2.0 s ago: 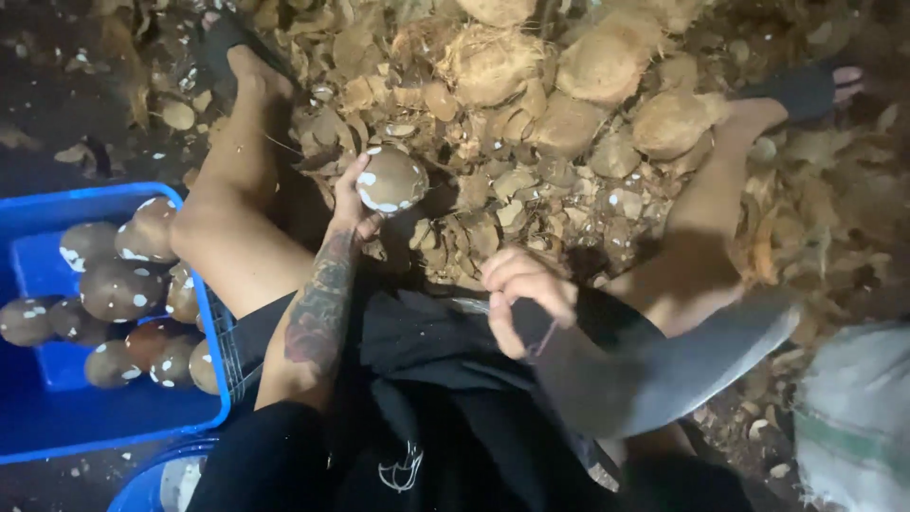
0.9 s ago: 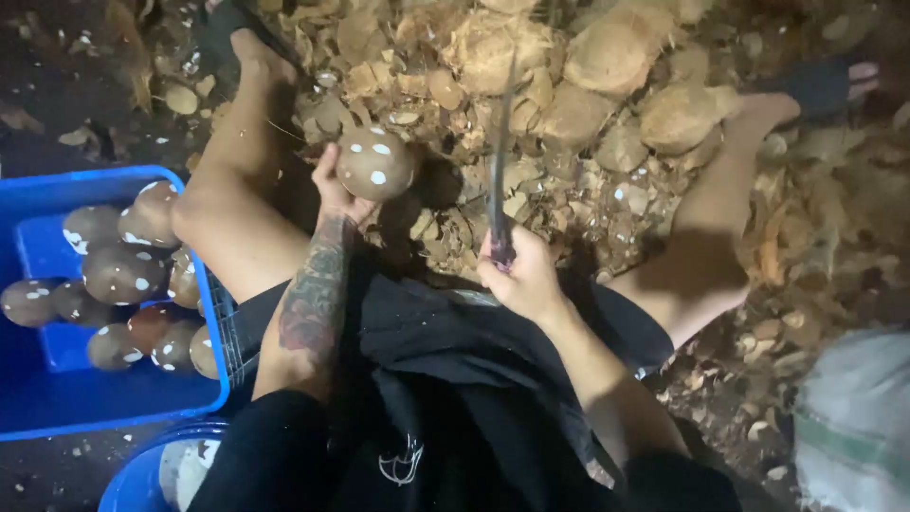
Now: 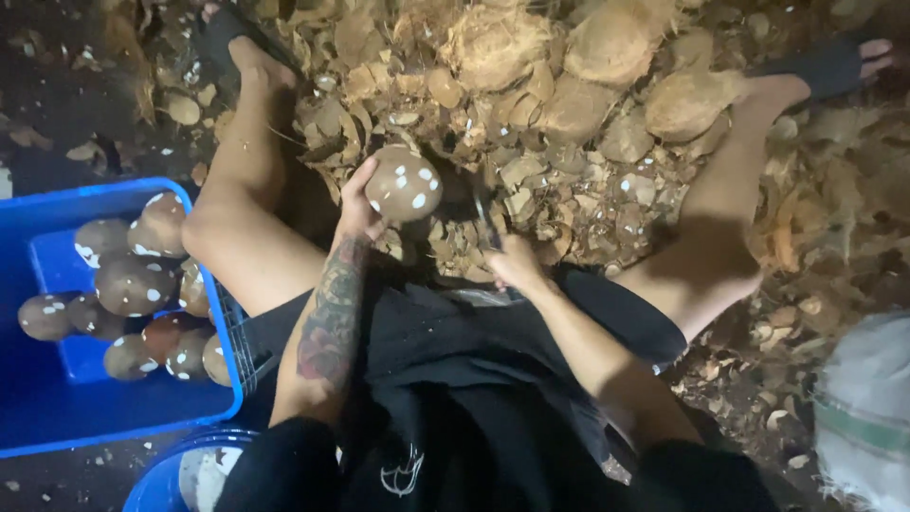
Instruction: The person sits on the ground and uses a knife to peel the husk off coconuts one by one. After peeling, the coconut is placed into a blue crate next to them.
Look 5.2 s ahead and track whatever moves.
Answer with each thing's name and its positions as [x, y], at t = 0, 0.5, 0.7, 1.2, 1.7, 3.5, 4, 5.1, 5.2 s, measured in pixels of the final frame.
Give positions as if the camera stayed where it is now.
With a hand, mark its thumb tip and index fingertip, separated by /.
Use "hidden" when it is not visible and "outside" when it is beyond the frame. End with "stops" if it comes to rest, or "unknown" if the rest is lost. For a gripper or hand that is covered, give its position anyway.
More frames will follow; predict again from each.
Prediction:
peeled brown coconut with white spots: [402, 183] [427, 210] [425, 197] [179, 233] [187, 318] [196, 309] stops
curved knife: [485, 220] [492, 163] [494, 154] [494, 154] [494, 154] [764, 136] [826, 181] [568, 137] [545, 157]
left hand: [374, 152]/[395, 140] [420, 176]/[431, 182] [411, 160]/[430, 169] [122, 257]/[161, 217] [66, 383]/[162, 333] [528, 180]/[537, 169] [575, 182]/[568, 186] [425, 95]/[432, 43] [375, 140]/[403, 108]
right hand: [482, 256]/[484, 256] [500, 222]/[509, 207] [444, 199]/[455, 172] [205, 262]/[172, 191] [227, 305]/[202, 297] [761, 169]/[749, 165] [740, 193]/[760, 197] [501, 165]/[530, 181] [490, 169]/[512, 180]

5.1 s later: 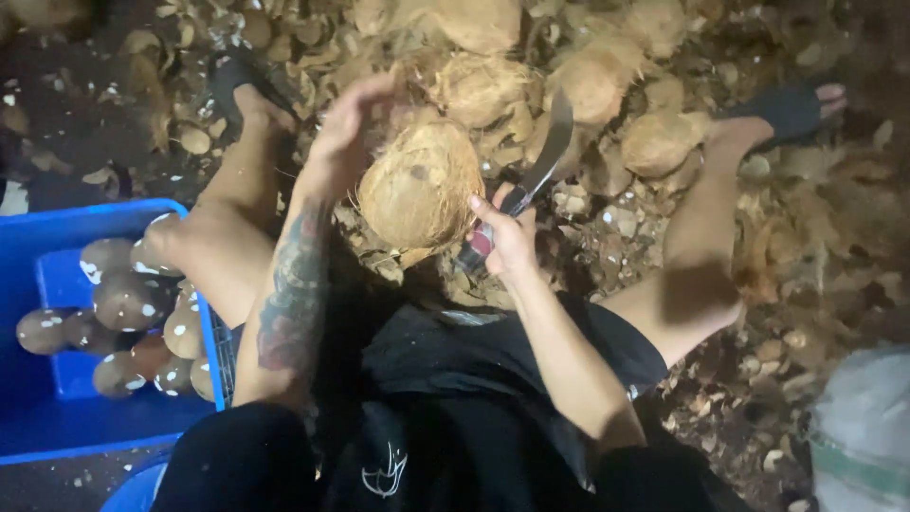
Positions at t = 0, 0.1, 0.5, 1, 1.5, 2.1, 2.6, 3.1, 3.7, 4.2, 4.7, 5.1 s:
curved knife: [533, 174] [513, 191] [611, 153] [468, 264] [485, 258] [497, 287] [497, 287] [497, 287] [497, 287] [497, 287] [497, 287] [492, 271]
coconut with fibrous tan husk: [421, 185] [412, 186] [396, 206] [413, 216] [394, 200] [423, 230] [437, 247] [474, 211] [439, 238] [412, 231] [433, 258] [424, 232]
strip of coconut husk: hidden hidden hidden hidden hidden [453, 195] [448, 190] [526, 146] outside hidden hidden hidden
left hand: [397, 137]/[403, 93] [355, 176]/[383, 148] [365, 186]/[394, 186] [379, 199]/[397, 194] [374, 199]/[375, 174] [405, 235]/[405, 183] [447, 255]/[437, 211] [479, 253]/[462, 193] [419, 234]/[433, 236] [385, 186]/[401, 175] [413, 208]/[428, 201] [399, 194]/[432, 197]
right hand: [473, 199]/[499, 213] [462, 202]/[484, 212] [502, 238]/[494, 248] [471, 309]/[478, 316] [472, 288]/[479, 299] [451, 223]/[463, 198] [448, 201]/[466, 193] [551, 146]/[553, 160] [905, 212]/outside [690, 184]/[691, 164] [383, 234]/[404, 229] [427, 211]/[425, 225]

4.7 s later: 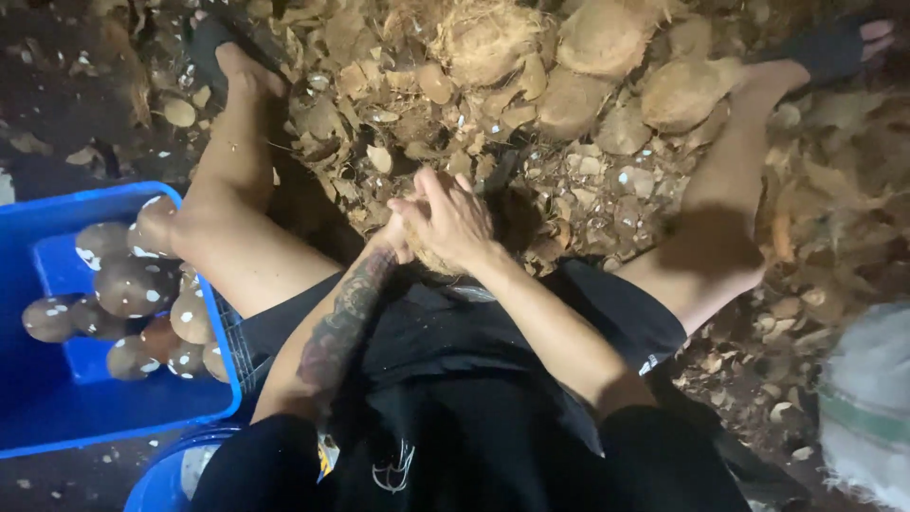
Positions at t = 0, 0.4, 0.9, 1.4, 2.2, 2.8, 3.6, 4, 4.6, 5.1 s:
curved knife: [500, 174] [498, 198] [496, 220] [509, 209] [468, 233] [458, 227] [680, 240] [483, 201] [510, 213] [477, 189]
coconut with fibrous tan husk: [445, 232] [434, 204] [400, 167] [391, 170] [403, 179] [410, 189] [398, 164] [400, 173] [385, 165] [419, 195]
left hand: [421, 178]/[436, 169] [405, 163]/[439, 164] [344, 154]/[385, 143] [332, 151]/[378, 139] [351, 155]/[386, 144] [359, 164]/[392, 154] [347, 169]/[378, 154] [350, 173]/[379, 160] [340, 153]/[379, 144] [378, 157]/[421, 162]
right hand: [393, 209]/[414, 202] [439, 182]/[436, 197] [485, 239]/[506, 239] [495, 238]/[506, 237] [467, 276]/[466, 277] [457, 273]/[465, 293] [483, 292]/[486, 299] [468, 290]/[472, 301] [486, 268]/[489, 273] [494, 222]/[498, 222]

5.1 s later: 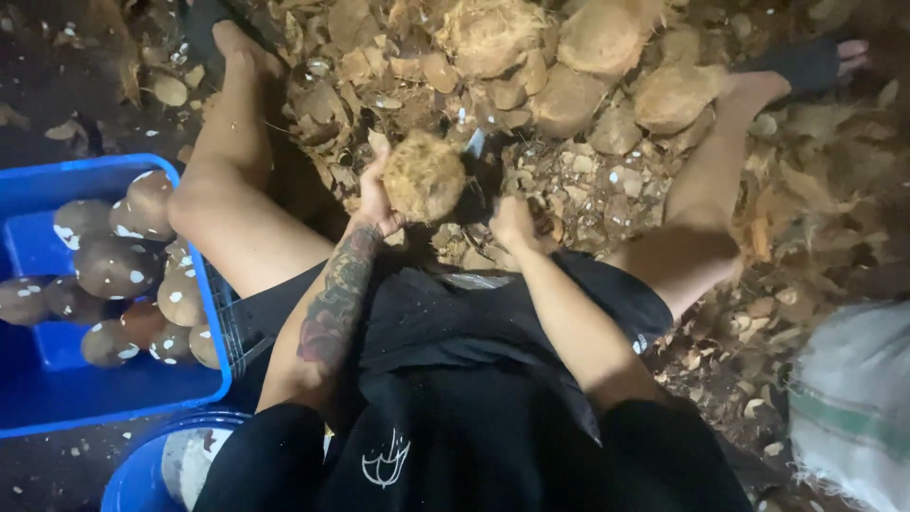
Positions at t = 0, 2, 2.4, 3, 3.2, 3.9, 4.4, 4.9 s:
curved knife: [478, 178] [486, 197] [486, 197] [485, 190] [537, 159] [588, 346] [434, 223] [458, 223]
coconut with fibrous tan husk: [424, 178] [406, 191] [388, 156] [404, 169] [408, 172] [405, 179] [410, 178] [399, 173]
left hand: [386, 137]/[426, 146] [455, 128]/[471, 143] [339, 126]/[378, 125] [360, 139]/[397, 139] [367, 142]/[403, 139] [371, 147]/[405, 148] [382, 141]/[411, 143] [365, 152]/[397, 147]
right hand: [493, 211]/[496, 211] [851, 194]/[830, 251] [549, 205]/[555, 206] [500, 238]/[499, 232] [510, 244]/[512, 248] [480, 290]/[483, 280] [453, 304]/[455, 298] [476, 278]/[486, 285]

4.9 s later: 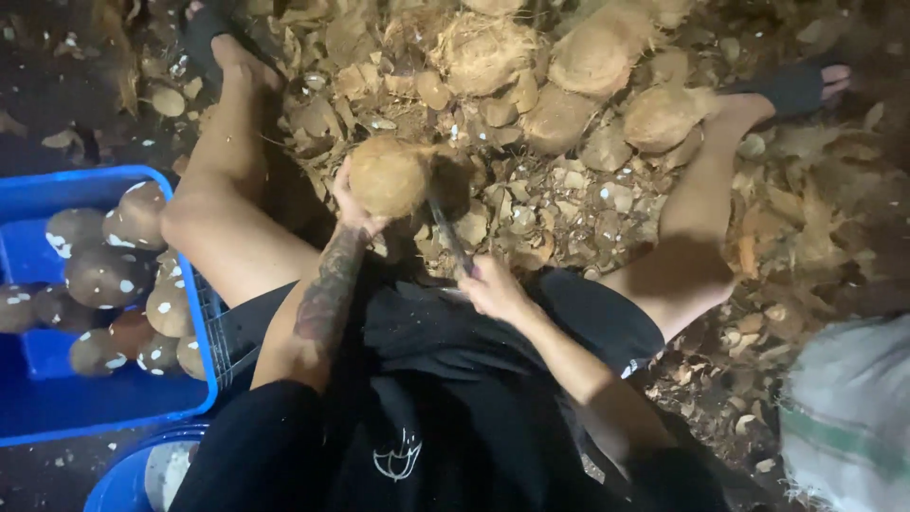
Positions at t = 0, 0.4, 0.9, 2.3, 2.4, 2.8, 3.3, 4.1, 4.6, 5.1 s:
curved knife: [445, 228] [582, 369] [527, 311] [615, 363] [446, 229] [446, 222] [434, 220] [442, 193] [469, 256] [476, 260]
coconut with fibrous tan husk: [388, 176] [400, 186] [401, 186] [388, 189] [388, 178] [395, 167] [379, 174] [381, 183] [368, 176] [376, 184]
left hand: [355, 155]/[387, 150] [369, 158]/[397, 155] [372, 162]/[397, 155] [356, 157]/[385, 150] [352, 154]/[382, 146] [349, 144]/[384, 136] [340, 147]/[376, 139] [337, 151]/[375, 146] [328, 146]/[356, 140] [341, 152]/[373, 154]
right hand: [463, 283]/[472, 290] [465, 300]/[465, 299] [453, 295]/[459, 298] [477, 297]/[486, 302] [456, 286]/[465, 291] [444, 289]/[449, 284] [455, 277]/[462, 281] [462, 265]/[475, 271] [462, 284]/[464, 296] [465, 267]/[472, 287]

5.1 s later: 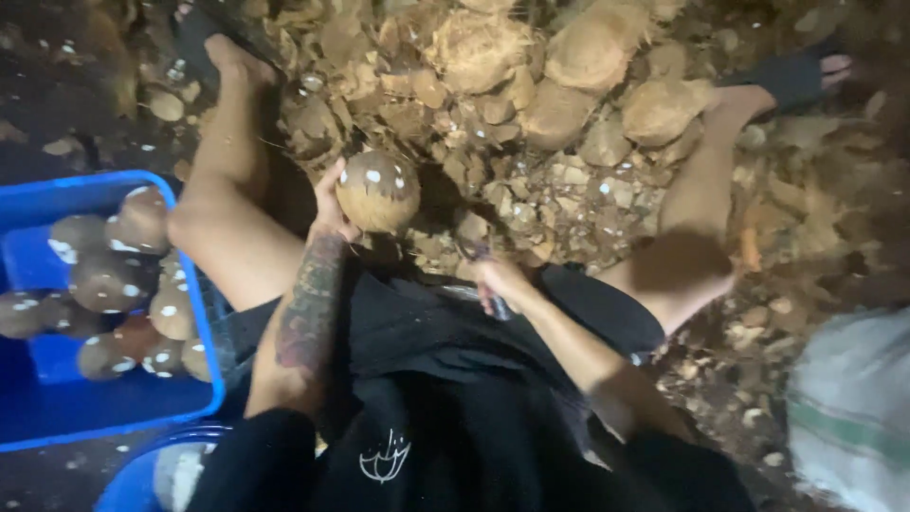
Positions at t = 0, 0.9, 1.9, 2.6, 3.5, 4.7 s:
curved knife: [479, 263] [564, 310] [512, 200] [618, 355] [477, 242] [457, 237]
left hand: [342, 161]/[374, 161] [358, 161]/[381, 172] [352, 158]/[380, 159] [345, 157]/[373, 155] [340, 150]/[364, 141] [331, 154]/[374, 159]
right hand: [468, 271]/[476, 290] [474, 281]/[472, 275] [477, 291]/[478, 295] [461, 288]/[473, 292] [478, 282]/[482, 291] [456, 281]/[467, 294]

